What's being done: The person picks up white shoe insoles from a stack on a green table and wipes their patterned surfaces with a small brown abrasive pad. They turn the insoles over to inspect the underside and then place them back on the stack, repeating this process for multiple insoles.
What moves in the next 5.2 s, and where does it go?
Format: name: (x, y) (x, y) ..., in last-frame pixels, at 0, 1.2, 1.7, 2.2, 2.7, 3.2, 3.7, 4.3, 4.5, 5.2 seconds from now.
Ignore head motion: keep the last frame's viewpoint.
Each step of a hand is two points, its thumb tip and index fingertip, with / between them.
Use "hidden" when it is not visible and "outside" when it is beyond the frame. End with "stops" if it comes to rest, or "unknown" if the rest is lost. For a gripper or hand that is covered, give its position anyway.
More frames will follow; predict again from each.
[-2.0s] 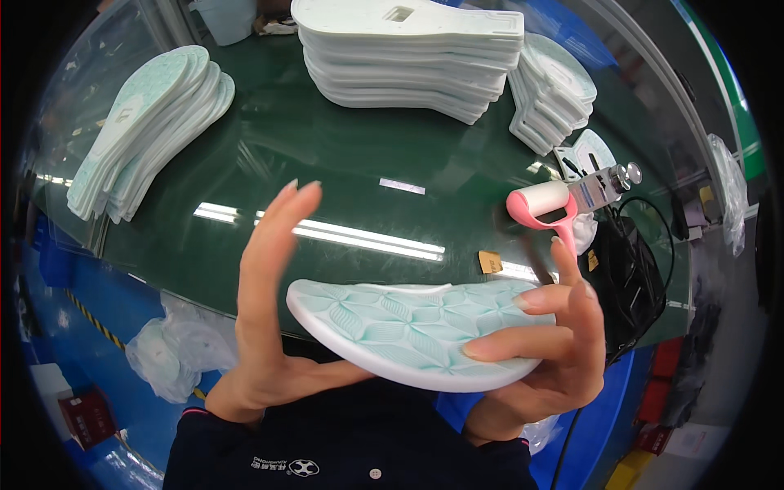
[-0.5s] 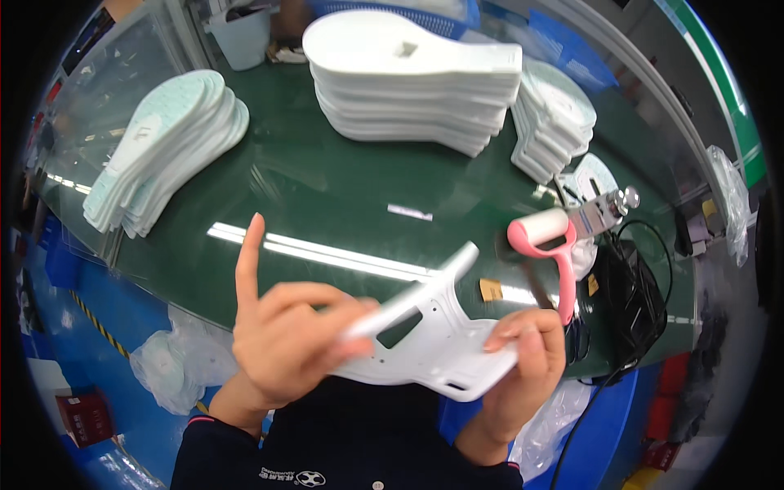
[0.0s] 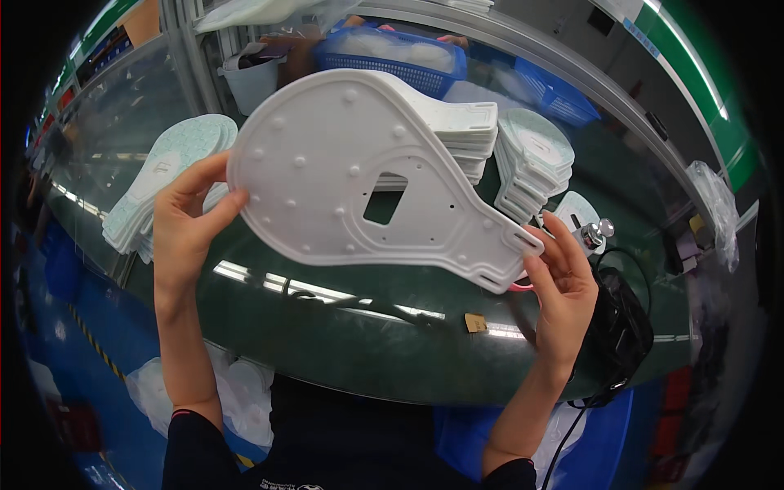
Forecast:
white insole with teal pattern: (368, 181) (390, 101) stops
white insole with teal pattern: (169, 162) (169, 162) (165, 167) (283, 214) (436, 318) (432, 329) (429, 325) (436, 328) (437, 329) (407, 337)
left hand: (244, 191)/(246, 162) (322, 75)/(312, 66) (208, 152)/(200, 139) (202, 208)/(203, 205) (356, 348)/(342, 275) (332, 378)/(343, 331) (313, 368)/(328, 329) (314, 375)/(327, 346) (317, 376)/(328, 349) (372, 388)/(330, 286)
right hand: (531, 261)/(549, 220) (481, 170)/(495, 141) (460, 316)/(462, 281) (359, 380)/(391, 296) (528, 372)/(468, 322) (466, 402)/(570, 353) (476, 393)/(555, 345) (522, 375)/(551, 340) (522, 377)/(551, 342) (465, 398)/(533, 337)

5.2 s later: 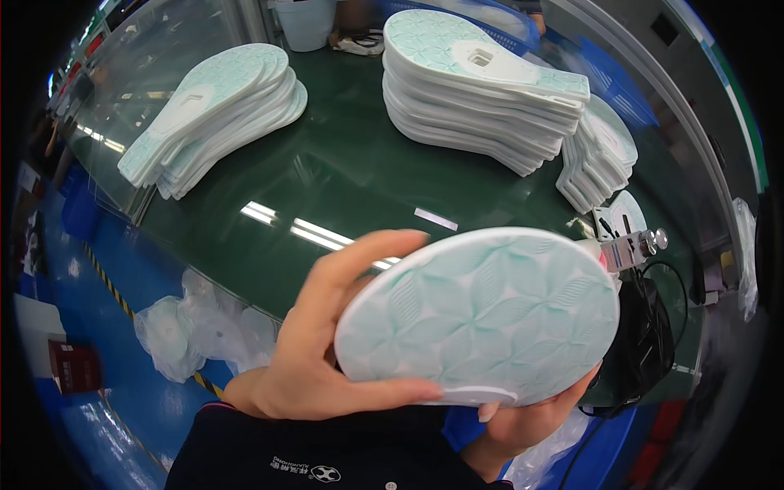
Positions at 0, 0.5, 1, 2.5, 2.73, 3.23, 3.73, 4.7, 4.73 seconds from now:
white insole with teal pattern: (480, 321) (468, 343) (484, 354) (423, 338) (421, 341) (443, 352) stops
left hand: (432, 380)/(402, 247) (464, 350)/(446, 292) (331, 337)/(340, 342) (347, 346)/(409, 308) (351, 349)/(415, 311) (370, 382)/(432, 345) (377, 386)/(441, 345) (377, 382)/(446, 332) (379, 385)/(449, 334)
right hand: (517, 395)/(584, 336) (507, 401)/(508, 344) (534, 396)/(534, 352) (532, 311)/(542, 306) (571, 317)/(577, 309) (426, 387)/(488, 381) (419, 387)/(476, 383) (426, 387)/(490, 382) (429, 389)/(495, 384)

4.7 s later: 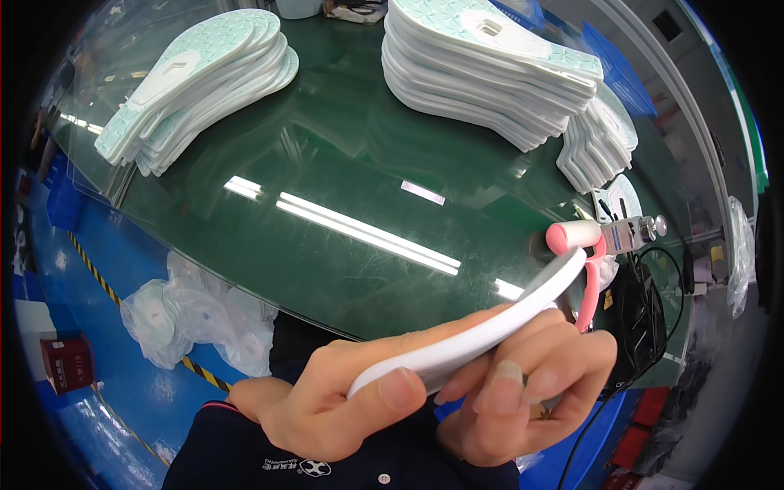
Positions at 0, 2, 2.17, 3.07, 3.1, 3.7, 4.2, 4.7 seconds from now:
white insole with teal pattern: (470, 339) (495, 318) (487, 317) (486, 326) (481, 319) (485, 330) (475, 329) (471, 334)
left hand: (412, 394)/(469, 319) (371, 235)/(473, 264) (299, 232)/(417, 247) (379, 347)/(479, 261) (393, 359)/(484, 258) (378, 321)/(439, 287) (368, 318)/(444, 287) (362, 319)/(444, 292)
right hand: (453, 384)/(529, 377) (587, 378)/(562, 299) (532, 392)/(540, 316) (529, 371)/(523, 314) (528, 368)/(518, 312) (573, 334)/(562, 293) (546, 295)/(563, 269) (525, 314)/(538, 283)

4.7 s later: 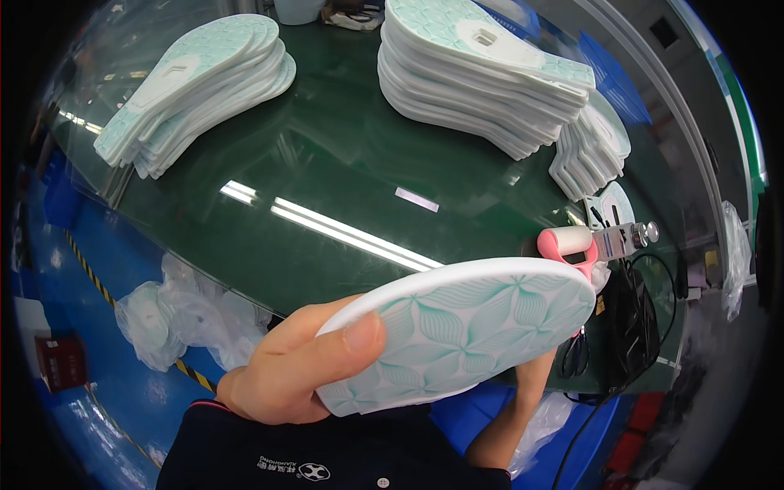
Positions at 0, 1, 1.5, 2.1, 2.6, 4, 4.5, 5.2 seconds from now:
white insole with teal pattern: (458, 338) (462, 354) (483, 374) (479, 371) (475, 369) (473, 365) (458, 340) (469, 284)
small brown abrasive pad: hidden (598, 317) (562, 432) (542, 429) (544, 423) (541, 419) (605, 328) hidden
left hand: (354, 323)/(434, 298) (402, 365)/(442, 327) (447, 388)/(468, 362) (448, 396)/(461, 372) (442, 393)/(464, 366) (439, 392)/(457, 363) (398, 324)/(437, 305) (310, 202)/(421, 200)
right hand: (516, 320)/(529, 290) (595, 327)/(598, 313) (539, 401)/(573, 405) (507, 392)/(548, 409) (509, 388)/(548, 401) (479, 385)/(544, 383) (607, 322)/(620, 317) (509, 384)/(480, 335)

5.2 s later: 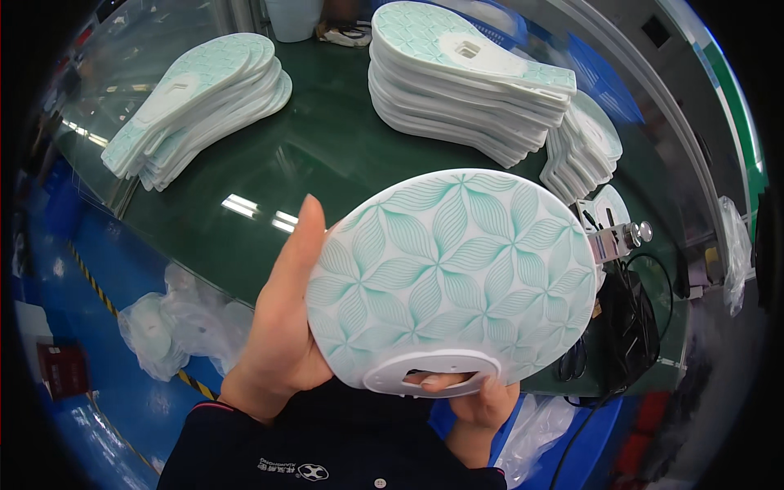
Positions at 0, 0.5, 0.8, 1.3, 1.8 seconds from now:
white insole with teal pattern: (451, 285) (502, 290) (502, 294) (483, 297) (470, 285)
left hand: (299, 211)/(401, 208) (404, 387)/(410, 270) (408, 391)/(417, 280) (316, 246)/(394, 268) (392, 337)/(380, 235)
right hand: (498, 384)/(468, 337) (546, 378)/(513, 349) (545, 377)/(513, 353) (525, 369)/(512, 325) (506, 366)/(506, 312)

